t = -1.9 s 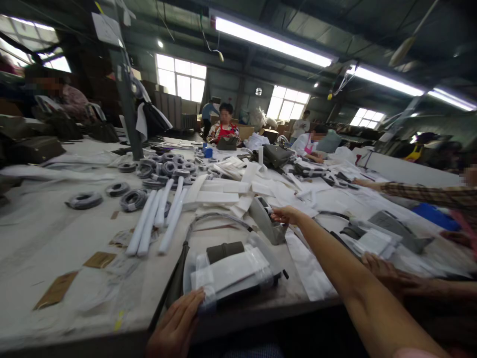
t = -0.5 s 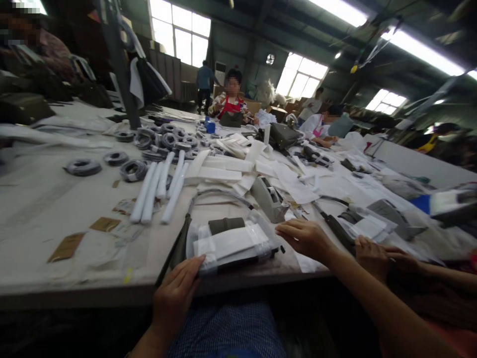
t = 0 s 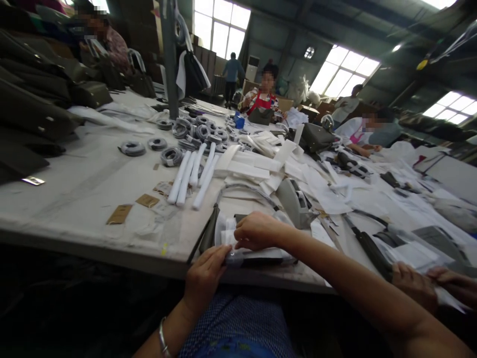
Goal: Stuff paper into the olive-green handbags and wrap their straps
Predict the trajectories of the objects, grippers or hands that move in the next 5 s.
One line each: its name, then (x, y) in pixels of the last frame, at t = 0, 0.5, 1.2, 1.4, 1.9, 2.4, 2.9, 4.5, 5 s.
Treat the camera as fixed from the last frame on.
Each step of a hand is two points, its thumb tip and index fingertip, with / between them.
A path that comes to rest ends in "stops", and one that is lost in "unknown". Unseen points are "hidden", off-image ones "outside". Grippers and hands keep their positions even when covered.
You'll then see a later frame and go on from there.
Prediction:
olive-green handbag with white wrapping: (250, 242) (250, 242) (250, 242) (250, 242) (250, 242) (250, 242) (249, 237) hidden (272, 228)
coiled strap in plastic wrap: (171, 157) (171, 157) (171, 157) (171, 157) (171, 157) (171, 157) (171, 157) (172, 157) (159, 159)
left hand: (221, 261)/(229, 247) (220, 260)/(232, 249) (221, 262)/(233, 251) (221, 260)/(233, 251) (223, 260)/(234, 251) (223, 262)/(235, 251) (212, 222)/(207, 212) (175, 167)/(171, 163) (167, 169)/(163, 165)
right hand: (237, 247)/(244, 244) (233, 244)/(232, 237) (233, 199)/(234, 199) (227, 224)/(226, 216) (225, 218)/(230, 224) (228, 220)/(225, 218) (291, 231)/(289, 222) unknown

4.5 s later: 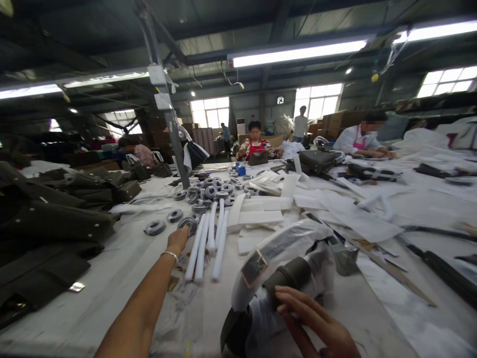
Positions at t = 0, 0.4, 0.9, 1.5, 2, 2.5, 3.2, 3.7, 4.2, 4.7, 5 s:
olive-green handbag with white wrapping: hidden (283, 309) (276, 314) (297, 338) (314, 351) (318, 350) outside (320, 328) (312, 298) (308, 307) (307, 323)
coiled strap in plastic wrap: (187, 226) (176, 232) (189, 225) (221, 244) (305, 292) (304, 275) (316, 282) (290, 255) (281, 246) (290, 250) (295, 258)
brown and white cardboard strip: hidden hidden hidden hidden hidden hidden hidden hidden (379, 252) (369, 272) (329, 303)
left hand: (191, 235)/(188, 232) (184, 239)/(180, 236) (193, 226)/(193, 228) (260, 278)/(268, 272) (284, 247)/(286, 266) (289, 250)/(285, 260) (301, 274)/(279, 270) (285, 251)/(263, 238) (271, 247)/(252, 230) (279, 246)/(268, 237) (286, 253)/(276, 243)

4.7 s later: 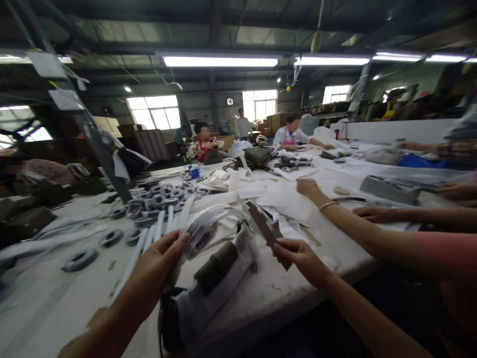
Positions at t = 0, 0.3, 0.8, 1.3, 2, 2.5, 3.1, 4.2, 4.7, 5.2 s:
olive-green handbag with white wrapping: (209, 275) (204, 285) (195, 299) (182, 314) (179, 315) (201, 297) (204, 303) (208, 297) (211, 275) (209, 269)
coiled strap in plastic wrap: (200, 237) (199, 241) (212, 239) (207, 244) (202, 246) (215, 239) (217, 239) (215, 247) (207, 243) (203, 243)
brown and white cardboard strip: (268, 235) (235, 267) (214, 260) (205, 268) (199, 259) (200, 256) (201, 252) (197, 259) (193, 257) (190, 255)
left hand: (190, 236)/(192, 231) (191, 240)/(196, 235) (196, 249)/(201, 235) (192, 257)/(199, 240) (193, 252)/(198, 234) (204, 257)/(198, 238) (200, 265)/(201, 257) (199, 278)/(194, 249) (194, 270)/(185, 248) (191, 265)/(180, 247)
right hand: (273, 246)/(269, 253) (243, 277)/(243, 289) (206, 262)/(197, 252) (200, 252)/(195, 249) (208, 271)/(207, 245) (210, 254)/(203, 252) (214, 248)/(210, 263) (204, 268)/(200, 266) (268, 215)/(267, 218) (272, 209)/(272, 216)

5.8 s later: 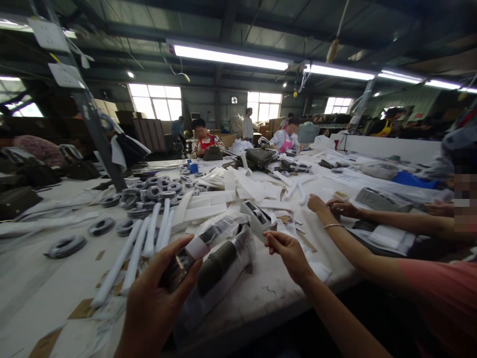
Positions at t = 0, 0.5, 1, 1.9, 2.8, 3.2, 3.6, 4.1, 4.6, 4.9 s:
olive-green handbag with white wrapping: (215, 268) (204, 285) (202, 284) (205, 286) (209, 278) (210, 274) stops
coiled strap in plastic wrap: (209, 237) (214, 242) (202, 247) hidden hidden hidden hidden hidden hidden hidden
brown and white cardboard strip: (197, 248) (204, 249) (195, 252) hidden hidden (218, 242) stops
brown hang tag with string and clear sleeve: (45, 344) (45, 344) (45, 344) (45, 344) (45, 344) outside outside outside (213, 327) (198, 310)
piece of clear tape: (264, 235) (211, 258) (204, 258) hidden hidden hidden hidden hidden hidden hidden
left hand: (197, 261)/(186, 239) (203, 268)/(195, 245) (194, 271)/(186, 248) (200, 269)/(183, 236) outside outside outside/(61, 322) (166, 326)/(178, 297) (159, 273)/(160, 260) (184, 275)/(180, 285)
right hand: (268, 236)/(264, 236) (213, 261)/(229, 218) (213, 264)/(238, 226) (202, 252)/(187, 251) unknown

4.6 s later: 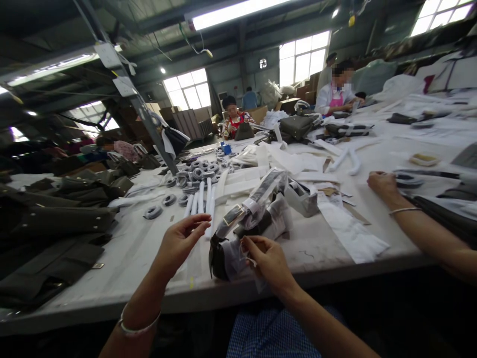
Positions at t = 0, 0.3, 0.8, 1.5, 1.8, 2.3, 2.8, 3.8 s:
brown hang tag with string and clear sleeve: (255, 271) (242, 257) (238, 251) (230, 249) (229, 247) (231, 257) (237, 255) (245, 261)
left hand: (209, 225)/(209, 218) (228, 229)/(226, 237) (232, 237)/(230, 240) (204, 217)/(206, 221) (212, 223)/(215, 215) (214, 223)/(217, 218) (213, 223)/(214, 218) (223, 251)/(228, 254)
right hand: (244, 238)/(241, 243) (237, 230)/(234, 236) (234, 231)/(233, 226) (240, 251)/(245, 251) (238, 252)/(238, 241) (244, 276)/(225, 257) (251, 266)/(239, 269) (243, 263)/(242, 261)

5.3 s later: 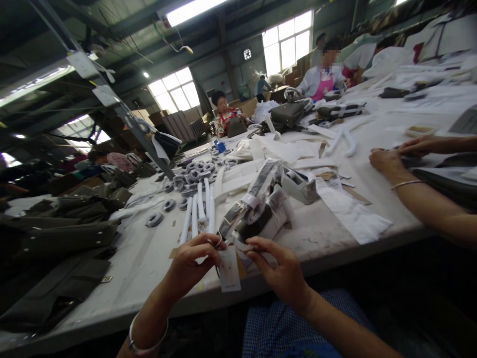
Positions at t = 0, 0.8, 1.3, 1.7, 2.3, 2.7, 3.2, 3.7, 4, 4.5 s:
brown hang tag with string and clear sleeve: (230, 267) (231, 261) (236, 252) (237, 255) (243, 252) (244, 250) (241, 255) (234, 240) (234, 247) (233, 234)
left hand: (218, 255)/(218, 267) (221, 253)/(222, 263) (230, 259)/(229, 236) (229, 259)/(229, 238) (234, 267)/(234, 238) (237, 257)/(230, 226) (221, 247)/(218, 224) (220, 245)/(219, 225) (206, 239)/(207, 220) (218, 235)/(213, 211)
right hand: (251, 253)/(247, 242) (242, 274)/(232, 258) (248, 246)/(242, 242) (245, 249)/(242, 238) (249, 244)/(243, 251) (249, 246)/(241, 250) (254, 262)/(250, 256) (235, 244)/(233, 226) (245, 249)/(242, 247) (236, 237)/(239, 220)

